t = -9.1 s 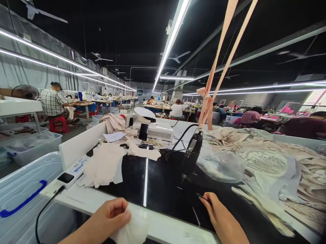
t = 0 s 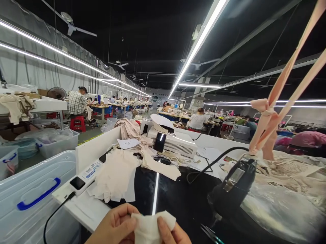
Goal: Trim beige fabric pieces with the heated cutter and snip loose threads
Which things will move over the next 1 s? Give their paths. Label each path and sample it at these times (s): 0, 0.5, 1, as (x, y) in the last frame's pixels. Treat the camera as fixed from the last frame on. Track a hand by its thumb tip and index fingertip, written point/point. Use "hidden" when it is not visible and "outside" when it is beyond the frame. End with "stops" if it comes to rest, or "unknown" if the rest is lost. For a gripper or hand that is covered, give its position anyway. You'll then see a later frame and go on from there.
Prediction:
beige fabric piece: (151, 228) (148, 203) (162, 176)
left hand: (137, 220)/(139, 223) (152, 186)/(144, 197) (154, 156)/(147, 159)

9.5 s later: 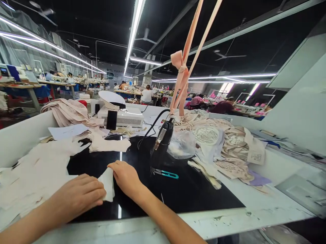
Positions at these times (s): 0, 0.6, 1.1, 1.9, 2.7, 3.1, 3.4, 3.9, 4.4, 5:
beige fabric piece: (106, 184) (106, 183) (109, 183) (111, 183) (113, 180) stops
black heated cutter: (162, 141) (162, 141) (162, 141) (157, 145) (149, 152) stops
left hand: (99, 195)/(103, 194) (101, 198)/(108, 197) (104, 199)/(112, 194) (108, 198)/(113, 194) (116, 198)/(116, 201) (118, 195)/(117, 199) (117, 194)/(116, 195) (114, 193)/(119, 197) (111, 195)/(117, 200) (110, 194)/(116, 199)
right hand: (111, 170)/(107, 170) (111, 177)/(111, 182) (158, 155)/(166, 147) unknown

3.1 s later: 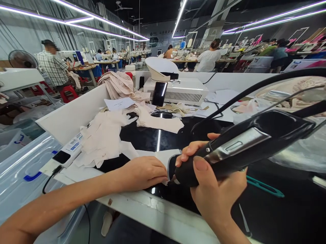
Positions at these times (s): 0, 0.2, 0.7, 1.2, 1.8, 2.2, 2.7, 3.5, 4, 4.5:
beige fabric piece: (162, 161) (163, 161) (162, 161) (162, 161) (162, 161) (162, 160) (162, 160) (162, 160) (163, 164) (155, 187)
black heated cutter: (239, 147) (240, 147) (240, 147) (239, 147) (239, 146) (241, 145) (235, 144) (231, 145) (230, 151) (258, 134)
left hand: (168, 179)/(166, 182) (166, 176)/(164, 176) (163, 175)/(167, 180) (160, 176)/(166, 182) (160, 175)/(165, 181) (160, 176)/(164, 182) (160, 176)/(165, 182) (159, 176)/(164, 182) (159, 178)/(164, 183) (163, 185)/(168, 185)
right hand: (192, 152)/(209, 138) (192, 152)/(209, 138) (192, 151)/(209, 137) (190, 150)/(209, 138) (191, 149)/(209, 137) (193, 146)/(211, 134) (190, 145)/(209, 135) (186, 145)/(207, 135) (188, 150)/(205, 139) (209, 133)/(223, 136)

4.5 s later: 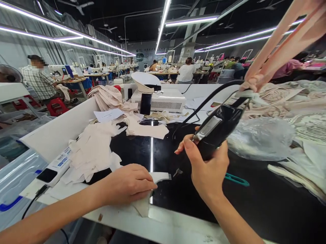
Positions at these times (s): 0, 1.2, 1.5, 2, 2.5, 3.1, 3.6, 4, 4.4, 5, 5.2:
black heated cutter: (211, 135) (201, 133) (206, 137) (209, 140) (213, 137) (197, 135) (205, 135) (203, 140) (211, 141) (209, 144) (209, 144)
left hand: (152, 190)/(157, 190) (160, 182)/(161, 177) (159, 183)/(161, 178) (156, 183)/(157, 180) (153, 183)/(155, 180) (154, 183)/(156, 181) (153, 182)/(156, 181) (153, 182)/(155, 181) (153, 182)/(156, 181) (138, 179)/(151, 178) (141, 181)/(152, 182)
right hand: (182, 137)/(194, 138) (177, 137)/(186, 139) (178, 140)/(189, 140) (179, 141)/(189, 141) (184, 139)/(196, 133) (172, 137)/(182, 133) (178, 136)/(190, 132) (174, 142)/(186, 135) (181, 142)/(193, 135) (178, 145)/(192, 140) (178, 146)/(192, 141)

